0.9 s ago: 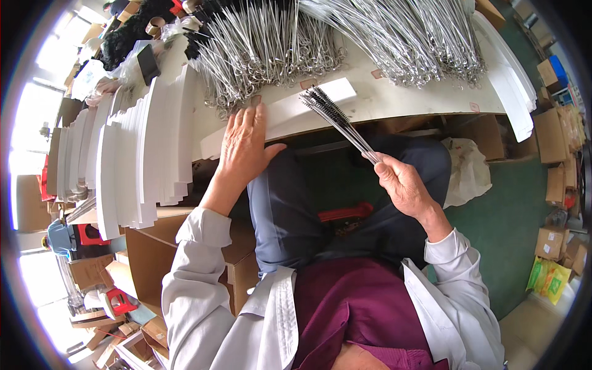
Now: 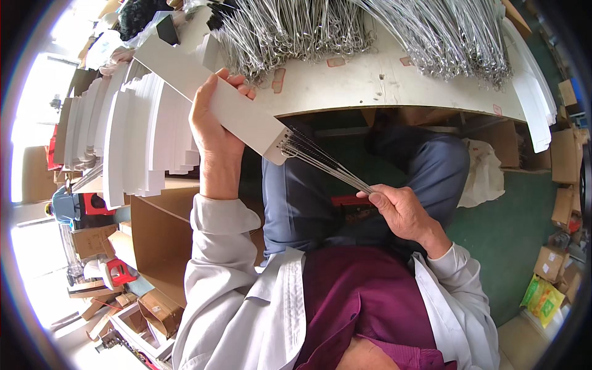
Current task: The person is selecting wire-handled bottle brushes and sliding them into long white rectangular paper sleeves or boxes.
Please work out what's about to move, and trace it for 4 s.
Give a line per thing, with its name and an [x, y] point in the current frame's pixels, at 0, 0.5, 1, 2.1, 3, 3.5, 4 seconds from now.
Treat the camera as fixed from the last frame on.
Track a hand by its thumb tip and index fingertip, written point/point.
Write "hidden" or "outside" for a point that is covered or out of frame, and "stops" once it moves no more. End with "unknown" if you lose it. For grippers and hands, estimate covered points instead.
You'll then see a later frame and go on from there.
long white paper box: [213, 100] [227, 109] [249, 113] [282, 165] [306, 201] [323, 196] [332, 200]
bunch of wire-handled black bottle brushes: [326, 165] [329, 168] [331, 166] hidden [349, 175] hidden hidden
left hand: [211, 76]/[228, 70] [219, 88]/[234, 82] [252, 97]/[268, 95] [325, 209]/[320, 199] [326, 202]/[320, 171] [336, 207]/[325, 166] [343, 208]/[339, 173]
right hand: [370, 195]/[363, 194] [371, 195]/[369, 188] [361, 181]/[361, 189] [341, 157]/[350, 164] [355, 166]/[354, 157] [355, 180]/[346, 175] [349, 186]/[349, 174]

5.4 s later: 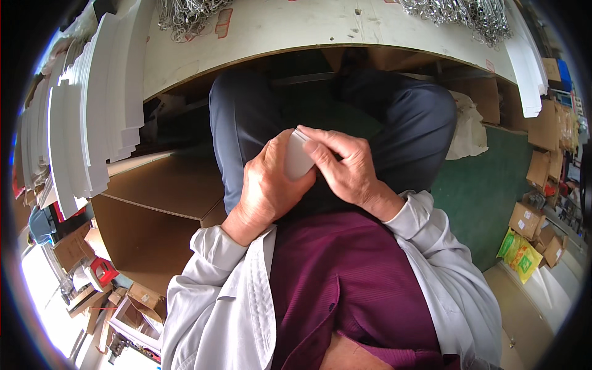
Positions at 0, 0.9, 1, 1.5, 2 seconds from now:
long white paper box: [295, 161] [269, 166] [260, 164] [53, 150] [51, 132]
left hand: [310, 164]/[292, 130] [276, 182]/[264, 156] [262, 181]/[254, 160] [63, 142]/[54, 137] [63, 134]/[50, 133]
right hand: [306, 144]/[302, 130] [313, 111]/[304, 88] [308, 103]/[298, 81] [319, 82]/[312, 77] [336, 86]/[328, 82]

